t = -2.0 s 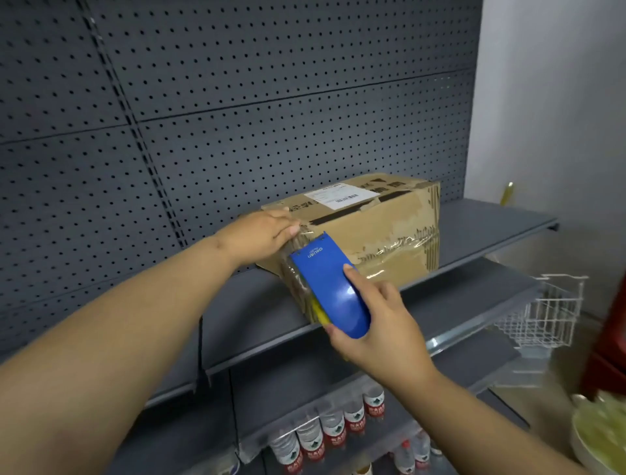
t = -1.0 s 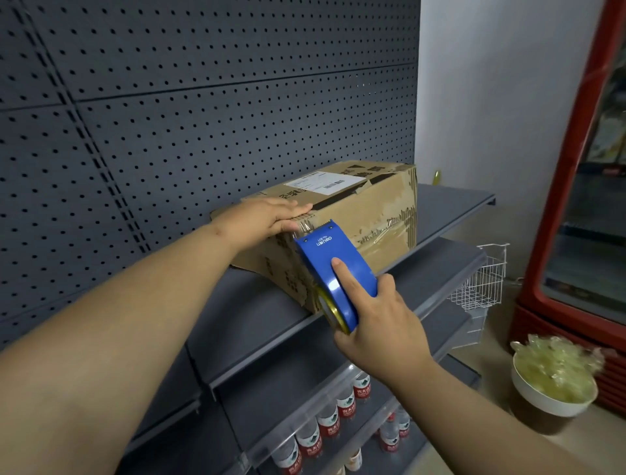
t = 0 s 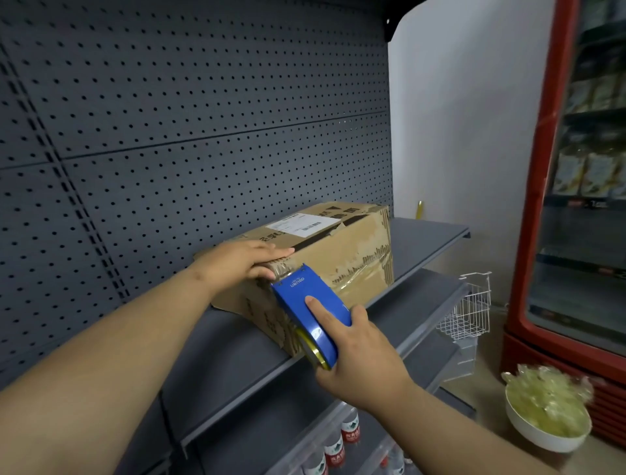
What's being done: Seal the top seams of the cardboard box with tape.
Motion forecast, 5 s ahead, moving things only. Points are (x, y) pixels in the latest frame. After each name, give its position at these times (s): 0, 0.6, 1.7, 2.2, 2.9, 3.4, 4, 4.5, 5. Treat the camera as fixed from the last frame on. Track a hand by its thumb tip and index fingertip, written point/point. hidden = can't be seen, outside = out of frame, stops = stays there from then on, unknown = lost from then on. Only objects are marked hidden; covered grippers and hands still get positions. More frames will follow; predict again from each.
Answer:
brown cardboard box: (318, 260) (319, 260) (326, 257) (316, 236) (309, 237) (309, 231) stops
blue tape dispenser with yellow roll: (311, 313) (314, 316) (335, 304) (299, 256) (289, 256) (281, 246) (288, 273) stops
left hand: (275, 271)/(291, 241) (276, 263)/(291, 237) (289, 247)/(293, 233) (265, 212)/(273, 210) (265, 206)/(274, 210) (258, 201)/(267, 209) (257, 199)/(263, 207) (261, 211)/(263, 192) (275, 225)/(282, 211)
right hand: (313, 360)/(306, 289) (308, 366)/(312, 293) (331, 346)/(328, 275) (286, 282)/(286, 226) (276, 292)/(278, 232) (263, 288)/(268, 224) (263, 316)/(274, 251) (267, 307)/(277, 256) (272, 308)/(279, 255)

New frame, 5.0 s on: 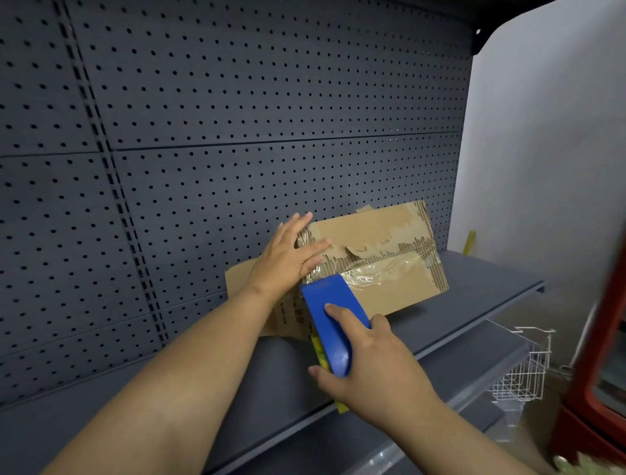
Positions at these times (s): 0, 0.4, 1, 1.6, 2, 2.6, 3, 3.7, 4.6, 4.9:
brown cardboard box: (354, 264) (362, 260) (371, 251) (372, 256) (368, 262) (373, 263) (371, 264) (372, 264) (381, 245) (391, 250)
blue tape dispenser with yellow roll: (335, 326) (343, 320) (369, 311) (343, 321) (344, 333) (369, 360) (369, 381) (361, 367) (375, 301) (388, 299)
left hand: (321, 254)/(331, 237) (320, 243)/(330, 228) (332, 236)/(339, 218) (328, 250)/(340, 230) (330, 269)/(339, 241) (336, 269)/(347, 242) (336, 267)/(347, 243) (323, 309)/(343, 284) (319, 252)/(342, 231) (323, 251)/(358, 236)
right hand: (306, 366)/(323, 296) (316, 375)/(332, 292) (346, 352)/(356, 283) (326, 365)/(333, 298) (319, 392)/(336, 308) (338, 420)/(354, 331) (347, 447)/(353, 358) (351, 419)/(346, 339) (364, 348)/(357, 279) (378, 341)/(371, 274)

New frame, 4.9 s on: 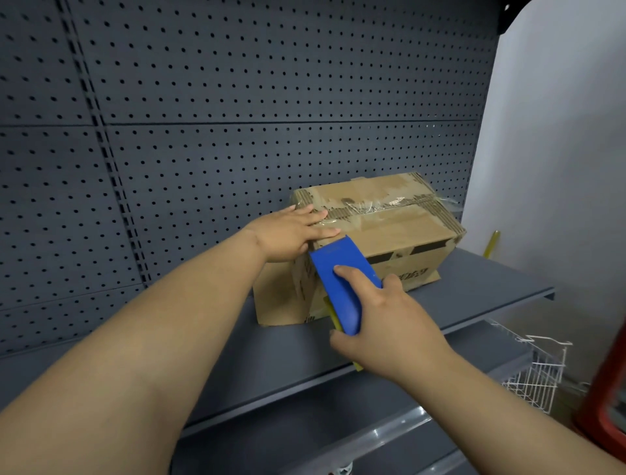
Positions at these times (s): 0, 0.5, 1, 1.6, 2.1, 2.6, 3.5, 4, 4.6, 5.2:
blue tape dispenser with yellow roll: (345, 287) (346, 278) (362, 301) (369, 328) (368, 338) (363, 332) (376, 317) (381, 315) (383, 312) (379, 304)
left hand: (302, 235)/(339, 223) (307, 239)/(333, 221) (299, 237)/(333, 224) (303, 236)/(334, 221) (327, 242)/(336, 224) (327, 243)/(337, 223) (328, 248)/(340, 229) (328, 246)/(339, 226) (328, 246)/(339, 226) (337, 233)/(339, 230)
right hand: (329, 327)/(332, 260) (320, 318)/(332, 248) (331, 357)/(343, 270) (341, 378)/(346, 294) (347, 318)/(360, 323) (340, 301)/(340, 307) (332, 274)/(332, 285) (340, 279)/(346, 288) (358, 268)/(355, 271) (358, 257)/(357, 259)

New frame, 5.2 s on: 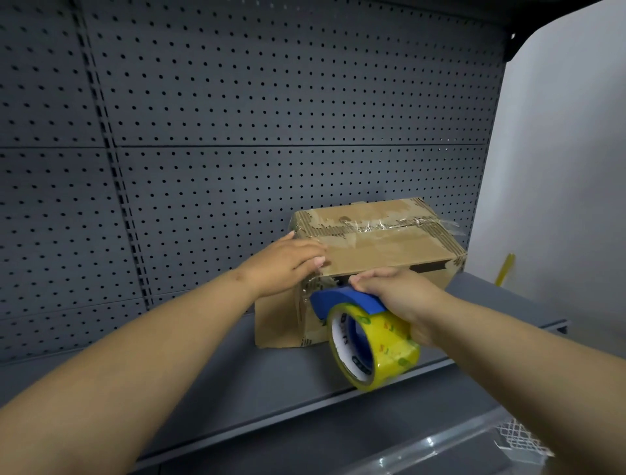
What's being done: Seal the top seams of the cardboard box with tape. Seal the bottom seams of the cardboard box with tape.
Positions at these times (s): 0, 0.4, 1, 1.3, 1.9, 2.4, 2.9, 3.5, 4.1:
brown cardboard box: (372, 260) (373, 253) (375, 250) (376, 258) (376, 263) (375, 261) (374, 269) (359, 278) (364, 272)
blue tape dispenser with yellow roll: (366, 335) (375, 329) (369, 321) (372, 329) (353, 340) (356, 348) (356, 398) (428, 244) (487, 219)
left hand: (329, 259)/(333, 254) (346, 313)/(346, 279) (340, 299)/(342, 272) (329, 239)/(337, 227) (342, 258)/(351, 246) (340, 261)/(350, 248) (342, 258)/(351, 247) (340, 289)/(339, 250) (337, 298)/(331, 243)
right hand: (346, 284)/(345, 287) (345, 274)/(360, 281) (346, 319)/(353, 286) (349, 314)/(344, 286) (327, 323)/(336, 314) (318, 310)/(336, 308) (315, 368)/(338, 361) (418, 213)/(410, 188) (487, 214)/(489, 169)

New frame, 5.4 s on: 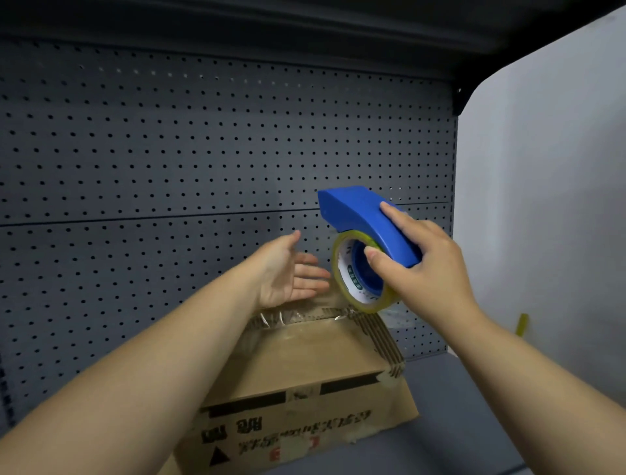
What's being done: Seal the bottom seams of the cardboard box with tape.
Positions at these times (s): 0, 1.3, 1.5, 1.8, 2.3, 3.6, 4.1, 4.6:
brown cardboard box: (298, 382) (298, 382) (298, 382) (298, 382) (311, 360) (281, 362) (283, 369) (275, 372)
blue tape dispenser with yellow roll: (370, 247) (405, 295) (406, 308) (406, 315) (414, 318) (483, 418) (484, 427) (487, 432)
left hand: (303, 234)/(318, 261) (356, 232)/(350, 234) (358, 245)/(352, 249) (366, 263)/(359, 267) (358, 272)/(350, 275) (362, 276)/(356, 283) (382, 299)/(367, 282) (387, 328)/(372, 317)
right hand: (368, 249)/(380, 196) (382, 312)/(412, 243) (384, 321)/(409, 256) (382, 313)/(408, 260) (391, 307)/(413, 263) (452, 417)/(462, 354) (457, 413)/(459, 360) (460, 422)/(450, 356)

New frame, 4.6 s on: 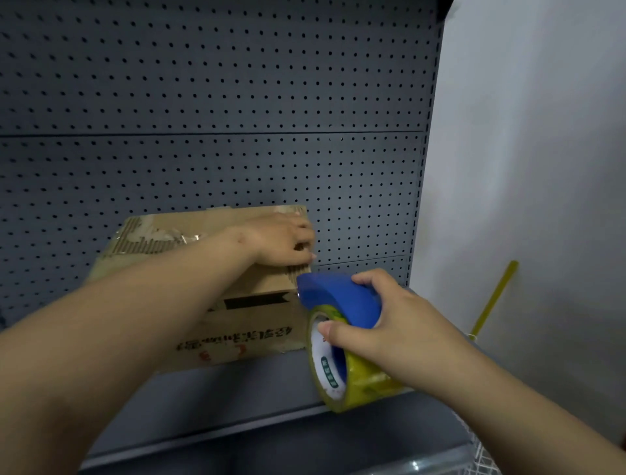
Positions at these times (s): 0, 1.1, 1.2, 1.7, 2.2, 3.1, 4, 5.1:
brown cardboard box: (210, 287) (162, 295) (160, 292) (161, 288) (158, 284) (177, 277) (194, 278) (154, 277)
blue tape dispenser with yellow roll: (347, 335) (281, 408) (279, 404) (285, 414) (343, 273) (353, 270) (363, 298) (330, 312)
left hand: (317, 253)/(312, 244) (310, 260)/(311, 256) (309, 260)/(310, 256) (310, 258)/(309, 256) (316, 272)/(309, 273) (313, 297)/(305, 279) (327, 290)/(320, 260) (121, 211)/(149, 238)
right hand: (314, 323)/(341, 272) (277, 426)/(308, 319) (277, 407)/(302, 316) (276, 362)/(289, 341) (351, 271)/(370, 221) (353, 299)/(354, 256) (367, 312)/(348, 293) (287, 208)/(300, 207)

